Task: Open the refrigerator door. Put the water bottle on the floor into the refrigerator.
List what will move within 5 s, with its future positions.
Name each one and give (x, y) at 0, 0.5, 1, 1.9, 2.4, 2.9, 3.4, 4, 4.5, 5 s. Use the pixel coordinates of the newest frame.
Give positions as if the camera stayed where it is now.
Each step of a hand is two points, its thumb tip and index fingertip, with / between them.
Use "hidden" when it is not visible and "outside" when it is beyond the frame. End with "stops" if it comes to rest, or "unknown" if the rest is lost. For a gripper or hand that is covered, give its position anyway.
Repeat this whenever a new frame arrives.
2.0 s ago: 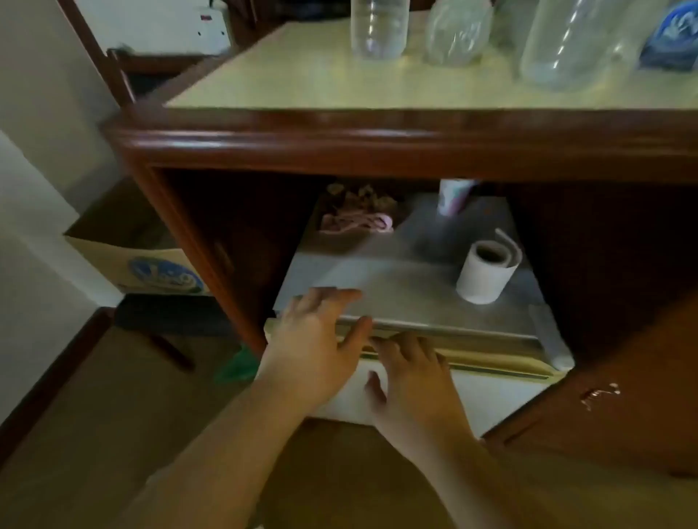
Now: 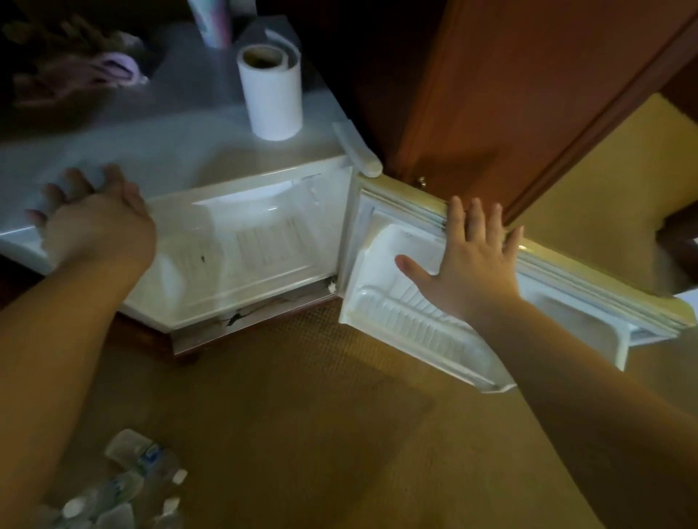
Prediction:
white mini refrigerator door: (502, 294) (346, 258) stops
water bottle with blue OK label: hidden outside outside outside outside (97, 410) (193, 290) (217, 249) (252, 226) (261, 221)
water bottle with white patterned label: hidden outside outside outside outside (186, 356) (243, 251) (265, 220) (282, 200) (283, 211)
left hand: (130, 185)/(107, 173) (85, 231)/(87, 207) outside outside outside (107, 393)/(97, 386) (197, 268)/(187, 266) (218, 228)/(210, 222) (252, 200)/(244, 195) (261, 190)/(251, 188)
right hand: (399, 250)/(458, 195) (293, 306)/(321, 224) outside/(55, 511) (183, 519)/(168, 518) outside/(170, 525) (200, 348)/(199, 329) (237, 227)/(241, 213) (268, 183)/(279, 167) (277, 205)/(298, 186) (283, 238)/(288, 213)

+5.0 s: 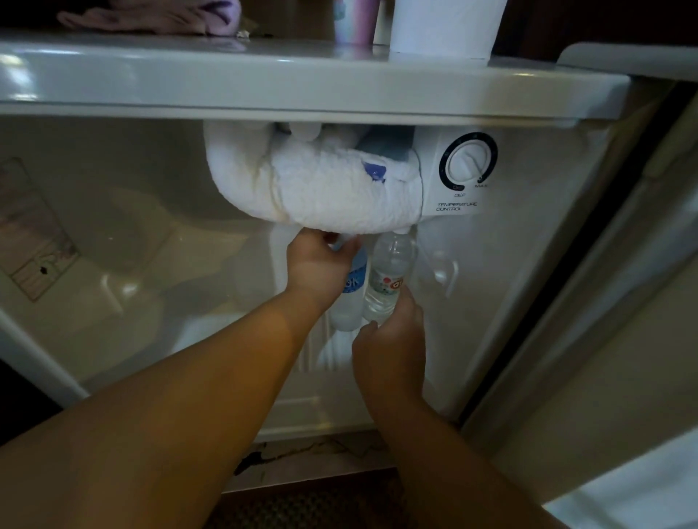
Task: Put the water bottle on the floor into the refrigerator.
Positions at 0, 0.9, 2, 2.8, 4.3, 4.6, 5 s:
water bottle with blue OK label: (349, 284) hidden hidden (353, 267) stops
water bottle with blue-green label: outside outside outside (277, 395) (294, 281) (284, 271) (284, 271)
water bottle with blue-green label: outside outside outside (151, 442) (269, 293) (259, 296) (220, 298)
left hand: (360, 238)/(346, 235) outside outside (142, 376)/(113, 366) (276, 242)/(267, 223) (261, 256)/(246, 223) outside
right hand: (378, 322)/(394, 281) outside outside (284, 333)/(296, 311) (312, 315)/(305, 290) (292, 344)/(282, 321) (63, 477)/(51, 460)

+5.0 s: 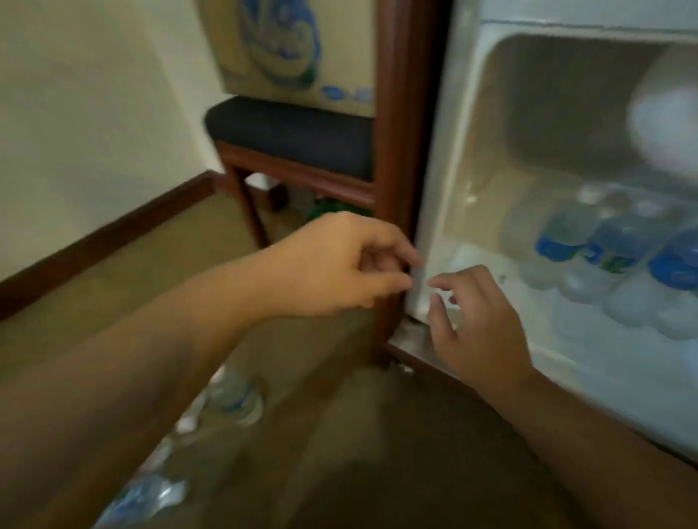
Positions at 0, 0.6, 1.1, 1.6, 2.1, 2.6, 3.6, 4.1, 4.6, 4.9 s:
water bottle with blue-green label: (142, 498) (142, 498) (138, 510) (355, 309) (469, 257) (479, 232) (484, 243) (486, 219) stops
water bottle with blue-green label: (234, 395) (234, 395) (264, 379) (481, 309) (508, 243) (518, 234) (522, 238) hidden hidden hidden
water bottle with blue label: (92, 440) (92, 440) (92, 440) (92, 440) (92, 440) (92, 440) (92, 440) (92, 440) (96, 438) (106, 434)
left hand: (407, 281)/(414, 263) (140, 509)/(147, 471) (162, 474)/(171, 451) (365, 272)/(375, 254) (519, 205)/(506, 200) (509, 179)/(509, 176) (503, 204)/(525, 169) (187, 225)/(189, 215) (97, 426)/(95, 402) (97, 425)/(95, 412)
right hand: (437, 296)/(434, 283) (191, 385)/(176, 358) (244, 364)/(239, 348) (478, 256)/(489, 228) (514, 200)/(518, 182) (535, 181)/(544, 169) (559, 218)/(550, 179) (299, 347)/(287, 338) (157, 422)/(185, 414) (179, 413)/(198, 403)

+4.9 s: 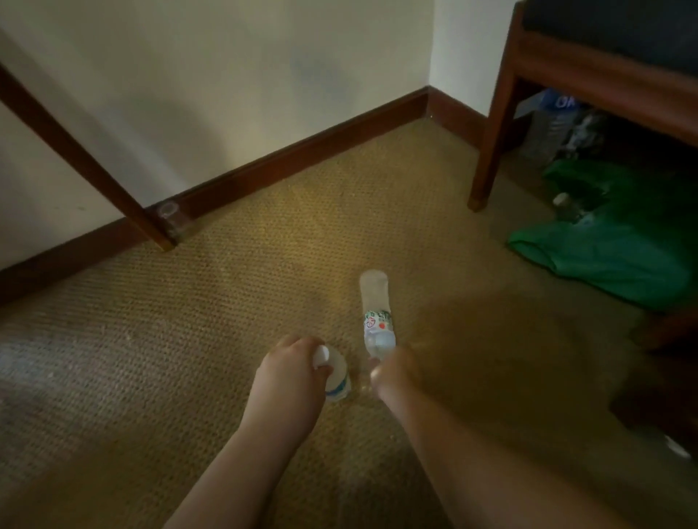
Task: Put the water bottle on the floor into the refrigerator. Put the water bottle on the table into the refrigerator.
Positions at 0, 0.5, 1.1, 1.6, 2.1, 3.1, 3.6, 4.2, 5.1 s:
water bottle with blue label: (333, 373) (629, 385) hidden hidden hidden hidden hidden hidden hidden
water bottle with white patterned label: (377, 316) outside hidden hidden hidden hidden hidden hidden hidden
left hand: (326, 360)/(323, 343) outside/(693, 374) unknown
right hand: (372, 361)/(387, 357) outside unknown

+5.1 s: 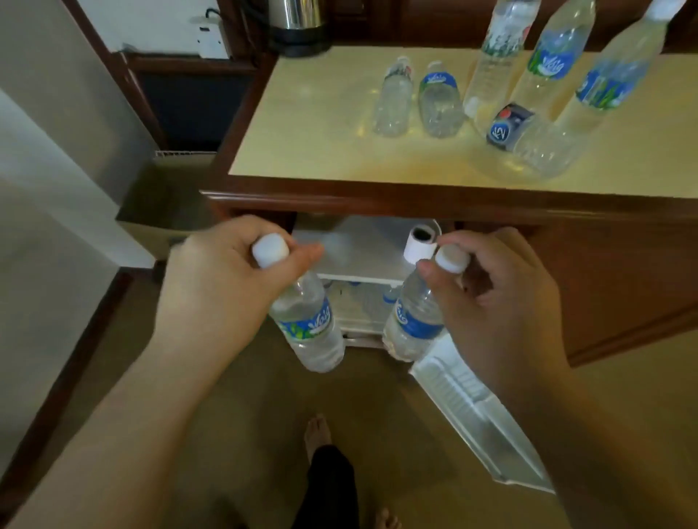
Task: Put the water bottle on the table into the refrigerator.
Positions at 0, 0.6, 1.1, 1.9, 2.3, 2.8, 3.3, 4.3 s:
water bottle with blue-green label: (305, 316) (340, 343) (349, 312) (356, 296) stops
water bottle with blue-green label: (419, 311) (376, 337) (372, 301) (369, 297) stops
water bottle with white patterned label: (394, 98) (394, 98) (394, 98) (394, 98) (394, 98) (394, 98) (394, 98) (375, 132)
water bottle with blue-green label: (440, 100) (440, 100) (440, 100) (440, 100) (440, 100) (440, 100) (440, 100) (442, 156)
left hand: (316, 250)/(295, 255) (348, 325)/(339, 323) (356, 302)/(349, 300) (366, 284)/(359, 278) (358, 295)/(350, 282) (327, 322)/(325, 305) (378, 59)/(370, 50) (380, 63)/(374, 82)
right hand: (426, 269)/(437, 249) (375, 325)/(380, 319) (373, 296)/(373, 292) (369, 287)/(372, 277) (369, 307)/(374, 291) (403, 305)/(409, 277) (500, 76)/(515, 41) (430, 75)/(439, 92)

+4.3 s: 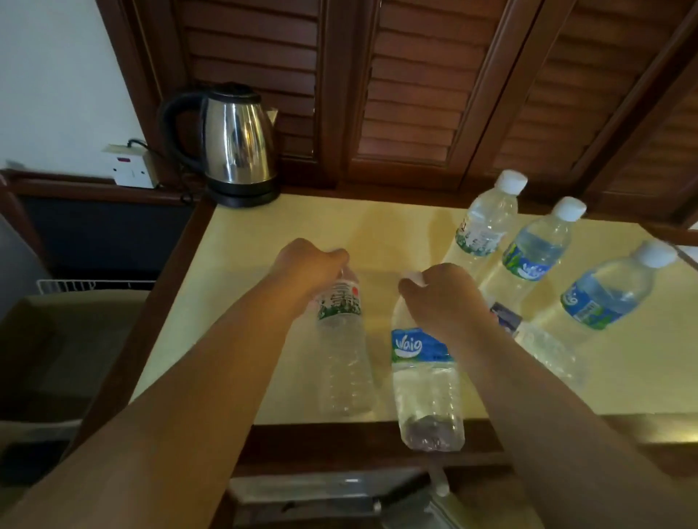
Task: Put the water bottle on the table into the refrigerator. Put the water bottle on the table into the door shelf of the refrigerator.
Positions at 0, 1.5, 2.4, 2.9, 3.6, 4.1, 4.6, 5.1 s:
water bottle with white patterned label: (342, 340) outside (255, 504) (264, 471) (264, 467) outside hidden hidden
water bottle with blue-green label: (425, 365) (275, 474) (283, 459) (283, 459) (283, 459) (283, 459) hidden hidden
left hand: (346, 255)/(338, 273) outside (264, 506)/(257, 497) (258, 467)/(259, 455) (258, 488)/(267, 452) outside outside/(397, 492) (557, 192)/(542, 134)
right hand: (407, 278)/(418, 297) (278, 470)/(279, 464) (288, 497)/(292, 471) outside/(307, 511) (327, 498)/(327, 467) outside/(331, 477) outside/(595, 496) (620, 203)/(637, 157)

